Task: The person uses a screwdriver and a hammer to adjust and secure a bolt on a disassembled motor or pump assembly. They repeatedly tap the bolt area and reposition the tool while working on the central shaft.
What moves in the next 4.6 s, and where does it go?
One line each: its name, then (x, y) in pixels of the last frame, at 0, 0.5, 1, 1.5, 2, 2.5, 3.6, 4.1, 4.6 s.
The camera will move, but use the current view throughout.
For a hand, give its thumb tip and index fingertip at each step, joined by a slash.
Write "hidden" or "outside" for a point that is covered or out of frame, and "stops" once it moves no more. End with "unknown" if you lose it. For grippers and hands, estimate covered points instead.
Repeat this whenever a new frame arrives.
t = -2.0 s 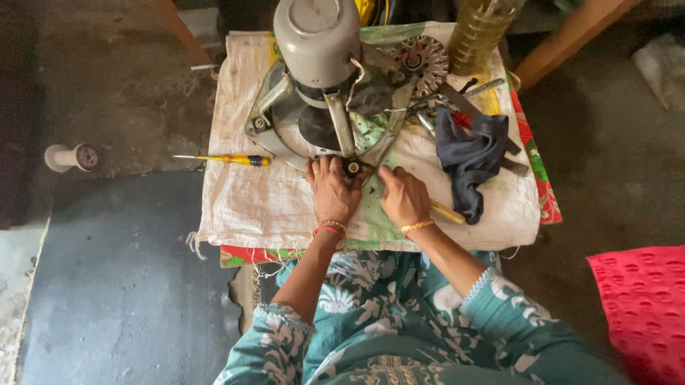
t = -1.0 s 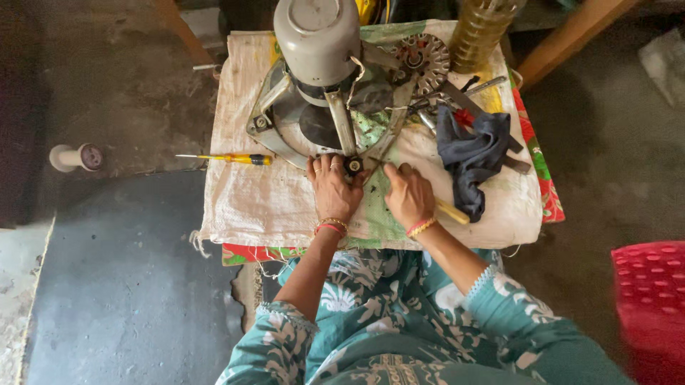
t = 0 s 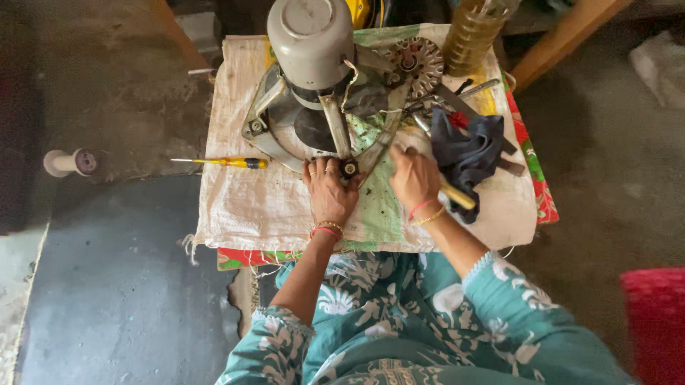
yellow-handled metal scraping tool: (445, 189) (447, 191) (456, 163) (453, 167) (450, 163) (448, 159) (451, 172) (455, 168) (457, 149)
right hand: (397, 170)/(393, 157) (402, 163)/(400, 148) (410, 148)/(411, 136) (396, 145)/(400, 129) (402, 143)/(403, 128) (403, 133)/(404, 123) (400, 148)/(397, 138) (407, 150)/(401, 133) (406, 137)/(404, 127)

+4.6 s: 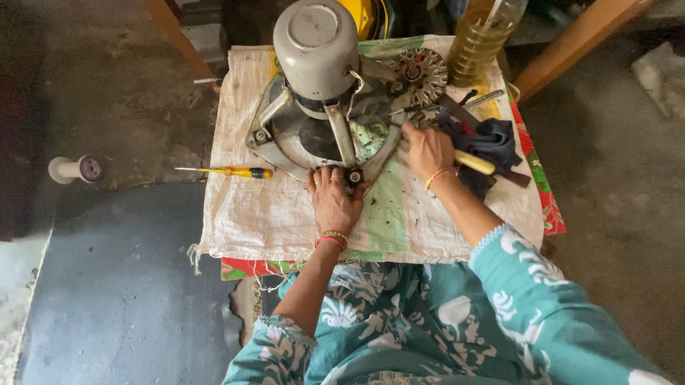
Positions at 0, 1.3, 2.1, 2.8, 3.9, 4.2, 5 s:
yellow-handled metal scraping tool: (460, 157) (456, 175) (451, 177) (445, 185) (455, 194) (455, 190) (449, 192)
right hand: (409, 145)/(408, 135) (403, 151)/(405, 140) (401, 147)/(402, 143) (402, 164)/(396, 154) (411, 158)/(406, 146) (407, 161)/(406, 148) (407, 160)/(403, 151)

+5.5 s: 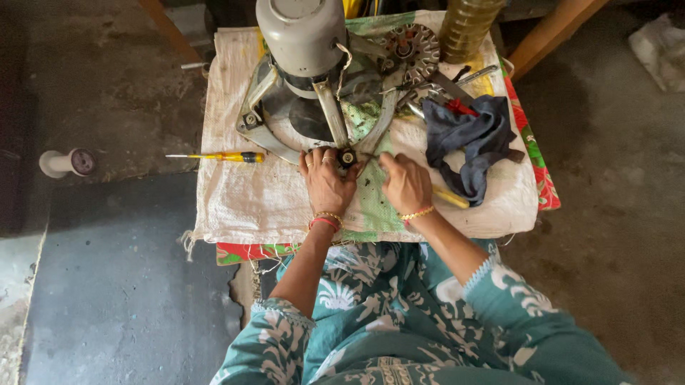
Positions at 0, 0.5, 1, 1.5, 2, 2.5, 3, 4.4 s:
yellow-handled metal scraping tool: (438, 192) (434, 194) (433, 196) (436, 185) (427, 183) (426, 197) (433, 197) (431, 187)
left hand: (358, 164)/(337, 150) (368, 176)/(338, 148) (366, 175)/(338, 149) (369, 175)/(339, 149) (363, 174)/(336, 148) stops
right hand: (392, 173)/(388, 164) (391, 165)/(389, 153) (393, 158)/(387, 149) (401, 144)/(398, 140) (383, 168)/(378, 159) (379, 172)/(373, 162) stops

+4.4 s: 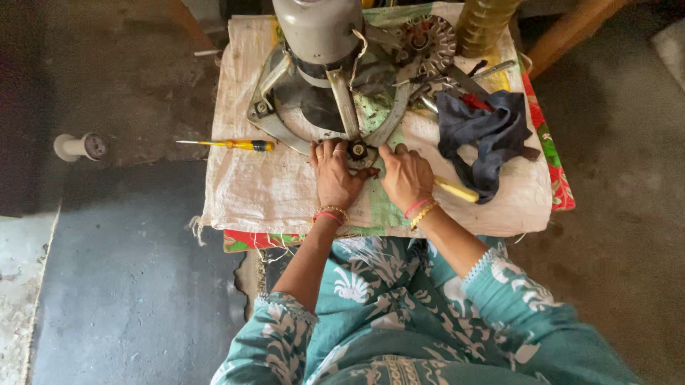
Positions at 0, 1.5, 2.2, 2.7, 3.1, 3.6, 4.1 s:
yellow-handled metal scraping tool: (442, 184) (455, 170) (452, 169) (445, 182) (444, 175) (442, 182) (447, 194)
right hand: (392, 170)/(386, 158) (401, 147)/(395, 139) (402, 157)/(390, 143) (394, 161)/(384, 142) (393, 163)/(385, 142) (391, 166)/(385, 147) (393, 169)/(383, 151)

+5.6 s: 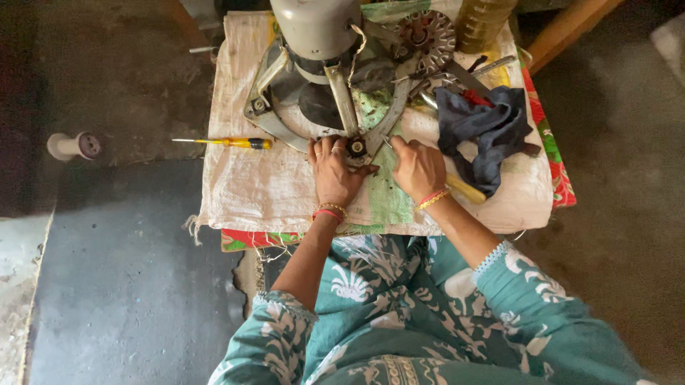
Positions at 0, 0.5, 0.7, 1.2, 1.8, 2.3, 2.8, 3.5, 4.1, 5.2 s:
yellow-handled metal scraping tool: (452, 181) (453, 169) (438, 193) (460, 165) (458, 149) (465, 100) (439, 90) (451, 84) (442, 165) (432, 170)
right hand: (398, 169)/(390, 150) (403, 160)/(393, 143) (393, 155)/(384, 146) (405, 145)/(396, 132) (402, 131)/(390, 119) (403, 115)/(395, 110) (388, 108)/(387, 108) (390, 102)/(390, 101) (392, 144)/(380, 137) (382, 145)/(372, 138)

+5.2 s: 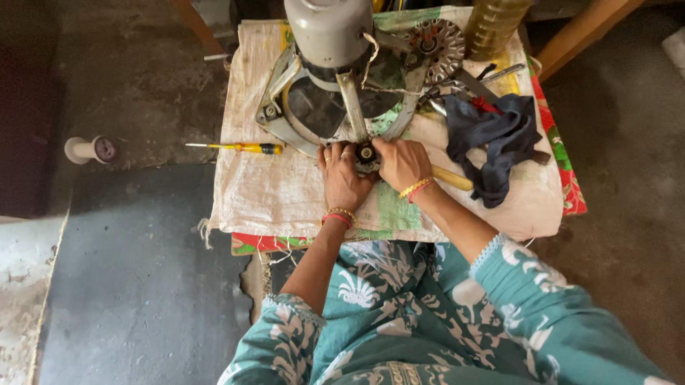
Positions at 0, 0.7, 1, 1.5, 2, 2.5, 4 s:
yellow-handled metal scraping tool: (439, 173) (450, 175) (445, 182) (451, 178) (450, 169) (452, 161) (469, 176)
left hand: (378, 173)/(356, 143) (379, 173)/(356, 145) (378, 172)/(357, 147) (380, 173)/(354, 147) (381, 174)/(353, 143) (381, 174)/(352, 145) (369, 139)/(357, 142)
right hand: (389, 149)/(379, 141) (400, 154)/(387, 142) (396, 155)/(384, 144) (400, 155)/(390, 141) (404, 154)/(392, 140) (406, 142)/(392, 131) (419, 142)/(425, 137)

